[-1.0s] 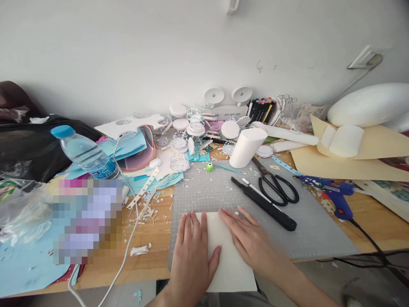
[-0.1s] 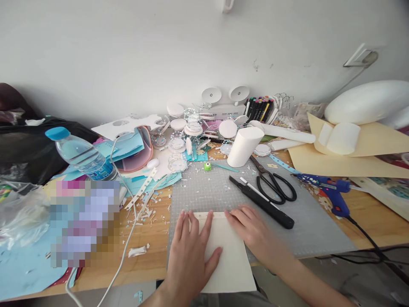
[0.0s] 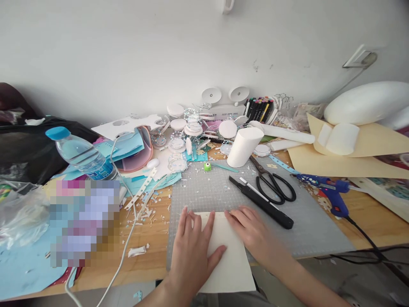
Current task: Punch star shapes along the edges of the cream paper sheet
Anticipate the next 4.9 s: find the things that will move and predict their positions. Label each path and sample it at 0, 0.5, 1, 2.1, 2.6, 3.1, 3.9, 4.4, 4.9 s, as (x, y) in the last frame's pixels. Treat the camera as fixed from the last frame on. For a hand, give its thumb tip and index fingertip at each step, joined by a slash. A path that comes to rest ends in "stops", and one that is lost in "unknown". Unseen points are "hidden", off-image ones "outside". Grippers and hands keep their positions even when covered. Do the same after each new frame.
cream paper sheet: (217, 252) (217, 250) (188, 242) stops
black utility knife: (263, 203) (263, 203) (263, 203) (252, 252) (249, 245) (245, 235) (234, 223) (215, 203) (215, 193)
left hand: (223, 244)/(213, 212) (223, 246)/(213, 216) (213, 233)/(207, 206) (201, 240)/(213, 219) (200, 240)/(213, 219) (200, 240)/(213, 220) (200, 240)/(213, 218) (198, 241)/(211, 218) (200, 235)/(209, 216)
right hand: (236, 225)/(225, 214) (239, 231)/(222, 217) (241, 255)/(220, 236) (272, 264)/(252, 250) (273, 257)/(247, 244) (266, 246)/(241, 236) (255, 232)/(233, 223) (231, 208)/(213, 203) (228, 199)/(215, 191)

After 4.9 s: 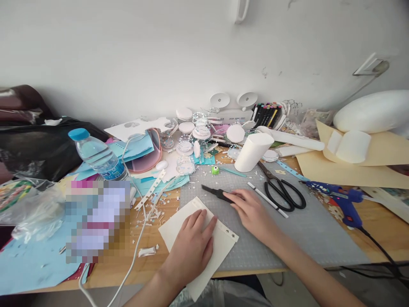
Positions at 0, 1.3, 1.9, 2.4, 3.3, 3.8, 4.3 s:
cream paper sheet: (198, 245) (196, 245) (201, 233) (224, 240) (225, 237) stops
black utility knife: (225, 196) (265, 193) (273, 197) stops
perforated paper strip: (219, 221) (148, 181) (146, 185) stops
thin white pen: (267, 200) (267, 200) (267, 200) (267, 200) (267, 200) (267, 200) (272, 191)
left hand: (209, 238)/(218, 219) (173, 208)/(177, 197) (179, 225)/(177, 213) (192, 252)/(196, 245) unknown
right hand: (236, 203)/(224, 194) (271, 202)/(257, 189) (266, 162)/(280, 146) (237, 189)/(229, 188) (301, 175)/(293, 176) (282, 205)/(277, 208) (283, 201)/(276, 199)

